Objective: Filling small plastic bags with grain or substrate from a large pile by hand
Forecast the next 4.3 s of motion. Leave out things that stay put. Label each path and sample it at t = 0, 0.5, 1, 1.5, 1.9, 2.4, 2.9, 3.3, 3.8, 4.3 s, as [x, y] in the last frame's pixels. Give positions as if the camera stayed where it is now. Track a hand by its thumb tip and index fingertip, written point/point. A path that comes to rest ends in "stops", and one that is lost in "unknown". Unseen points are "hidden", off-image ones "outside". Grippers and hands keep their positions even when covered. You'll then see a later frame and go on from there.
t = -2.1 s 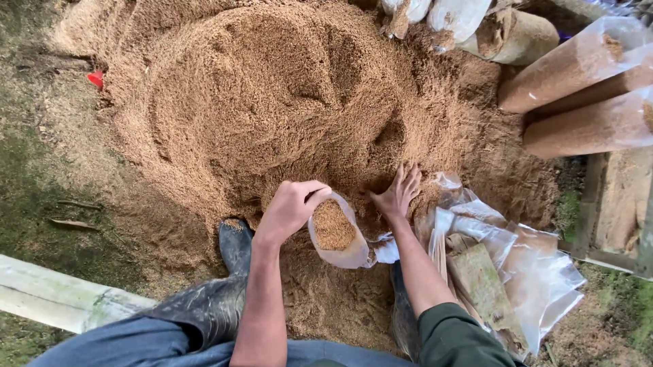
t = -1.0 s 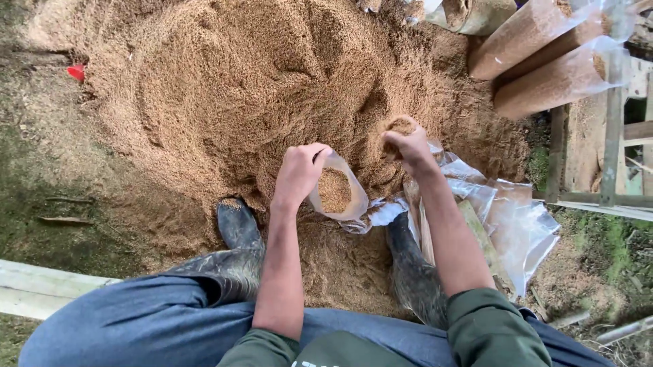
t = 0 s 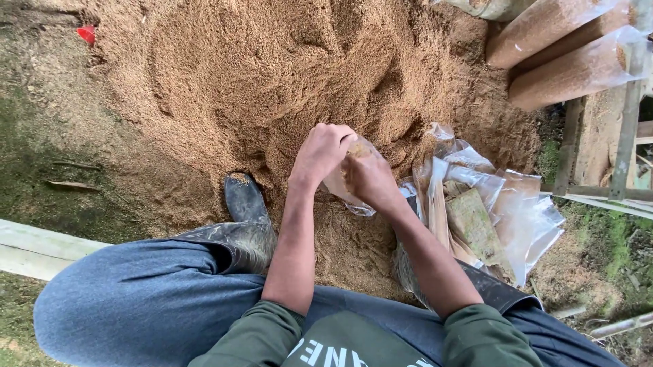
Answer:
clear plastic bag of sawdust: [346, 173] [347, 180] [345, 180] [350, 171] [348, 174] [349, 172] [346, 178] [351, 177] [346, 173] [347, 155]
left hand: [353, 139]/[356, 146] [356, 141]/[359, 147] [353, 137]/[356, 141] [352, 135]/[355, 140] [351, 135]/[354, 139] [351, 136]/[353, 138] [350, 136]/[353, 140] [351, 135]/[352, 130] [343, 137]/[341, 144] [337, 111]/[335, 121]
right hand: [349, 172]/[344, 162] [353, 163]/[350, 156] [352, 160]/[344, 159] [348, 177]/[343, 174] [336, 167]/[335, 153] [344, 168]/[347, 172] [338, 148]/[348, 174] [349, 157]/[344, 157] [382, 112]/[398, 103] [353, 136]/[379, 111]

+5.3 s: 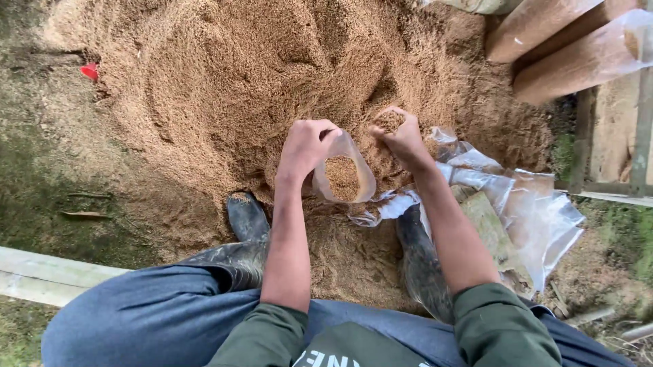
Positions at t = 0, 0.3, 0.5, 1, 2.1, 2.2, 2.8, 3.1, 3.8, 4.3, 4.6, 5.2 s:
clear plastic bag of sawdust: [343, 171] [342, 180] [337, 179] [340, 183] [336, 195] [332, 188] [331, 185] [332, 179] [331, 196] [330, 197] [332, 190] [336, 197]
left hand: [338, 134]/[342, 136] [345, 134]/[347, 137] [348, 135]/[351, 139] [352, 147]/[353, 149] [372, 153]/[372, 153] [354, 141]/[355, 143] [157, 176]/[126, 169] [263, 157]/[255, 149] [315, 172]/[320, 186] [313, 174]/[316, 187] [314, 175]/[319, 190] [313, 172]/[323, 183]
right hand: [371, 130]/[377, 120] [336, 159]/[342, 146] [335, 172]/[338, 151] [344, 170]/[343, 170] [339, 169]/[340, 173] [339, 171]/[338, 173] [333, 164]/[334, 174] [337, 169]/[336, 166] [332, 186]/[318, 178] [335, 184]/[322, 172] [328, 180]/[325, 184] [325, 165]/[321, 167]

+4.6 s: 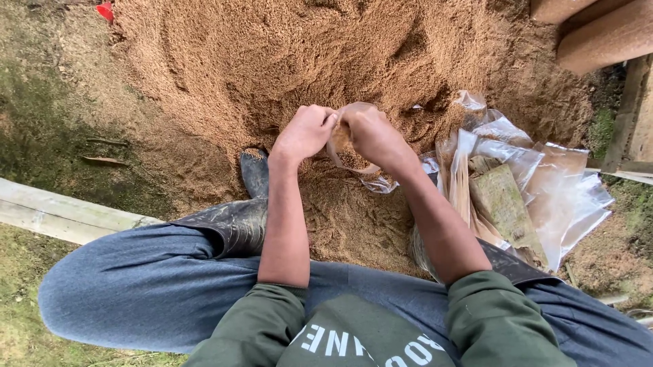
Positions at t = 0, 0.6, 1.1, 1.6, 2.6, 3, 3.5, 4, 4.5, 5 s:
clear plastic bag of sawdust: [351, 143] [354, 150] [360, 136] [358, 127] [354, 133] [345, 140] [359, 135] [353, 142] [356, 135] [357, 126]
left hand: [334, 124]/[338, 141] [333, 121]/[342, 135] [335, 104]/[344, 117] [328, 93]/[333, 100] [348, 95]/[348, 104] [324, 111]/[326, 114] [352, 96]/[357, 94] [352, 102]/[356, 101] stops
right hand: [348, 132]/[344, 136] [346, 114]/[341, 117] [398, 55]/[372, 79] [366, 111]/[399, 90] [366, 113]/[360, 105] [378, 97]/[381, 91] [359, 91]/[368, 89] [353, 136]/[342, 125] [351, 136]/[343, 139] [350, 139]/[348, 144]

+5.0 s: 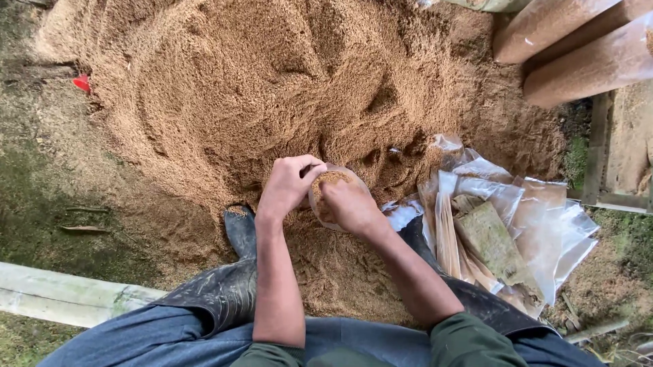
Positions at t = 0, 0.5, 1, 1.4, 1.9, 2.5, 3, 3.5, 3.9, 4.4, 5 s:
clear plastic bag of sawdust: [335, 194] [332, 204] [330, 213] [329, 212] [331, 215] [331, 205] [336, 205] [358, 181] [331, 175] [324, 167] [308, 193]
left hand: [326, 169]/[328, 170] [326, 171]/[330, 172] [326, 174]/[331, 174] [327, 177]/[331, 177] [324, 177]/[329, 179] [313, 168]/[317, 175] [316, 163]/[321, 170] [312, 164]/[321, 167] [286, 148]/[297, 155] [268, 154]/[280, 156] [255, 173]/[267, 178]
right hand: [330, 203]/[328, 207] [331, 199]/[326, 197] [335, 196]/[323, 190] [321, 202]/[328, 212] [304, 197]/[322, 205] [357, 145]/[349, 170] [365, 182]/[370, 173] [339, 211]/[368, 202] [327, 191]/[345, 183] [320, 206]/[333, 205] [377, 226]/[372, 216]

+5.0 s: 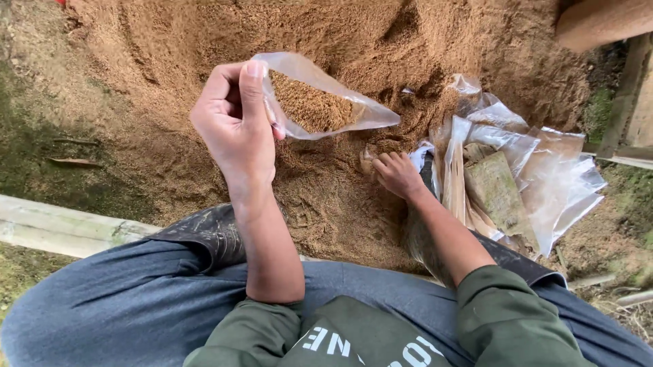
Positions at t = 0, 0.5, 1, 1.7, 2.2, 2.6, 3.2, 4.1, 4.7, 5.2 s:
clear plastic bag of sawdust: [316, 100] [307, 106] [317, 99] [314, 99] [324, 101] [326, 103] [318, 96] [310, 79] [347, 105] [331, 145]
crumpled white plastic bag: [416, 156] [396, 129] [404, 132] [404, 123] [385, 157] [375, 165] [380, 172] [381, 178] stops
left hand: [255, 65]/[268, 80] [253, 65]/[269, 77] [263, 65]/[279, 75] [269, 65]/[283, 74] [278, 64]/[291, 73] [279, 64]/[291, 73] [271, 60]/[285, 70] [260, 50]/[275, 61] [307, 81]/[317, 91] [293, 118]/[301, 124]
right hand: [379, 169]/[375, 160] [388, 102]/[382, 86] [380, 90]/[378, 91] [386, 85]/[386, 83] [374, 149]/[369, 152] [381, 132]/[382, 128] [368, 171]/[372, 176] [358, 120]/[367, 114] [342, 106]/[342, 80] [341, 104]/[338, 91]

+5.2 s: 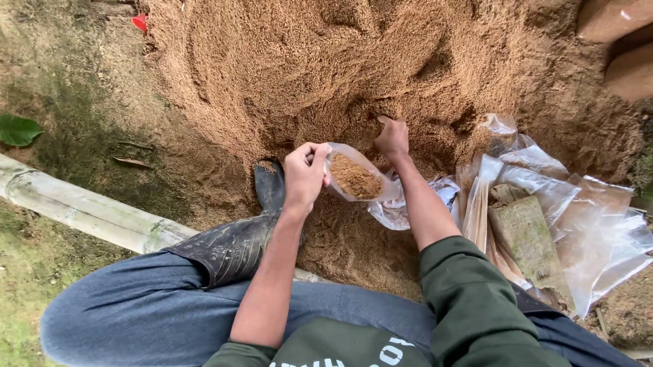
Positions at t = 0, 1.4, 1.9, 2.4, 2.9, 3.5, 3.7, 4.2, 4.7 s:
clear plastic bag of sawdust: [357, 175] [335, 196] [374, 203] [394, 177] [395, 167] [383, 173] [381, 176] [379, 181] [368, 187]
left hand: [325, 148]/[331, 153] [332, 174]/[340, 167] [374, 177]/[371, 179] [375, 146]/[374, 153] [390, 129]/[388, 133] [397, 129]/[401, 132] [396, 139]/[402, 142] [387, 150]/[385, 164] [381, 153]/[386, 160]
right hand: [375, 135]/[373, 122] [381, 128]/[390, 115] [396, 132]/[404, 122] [413, 121]/[423, 109] [419, 112]/[431, 95] [393, 172]/[392, 151] [399, 174]/[395, 161] [385, 176]/[391, 165] [381, 181]/[380, 174]

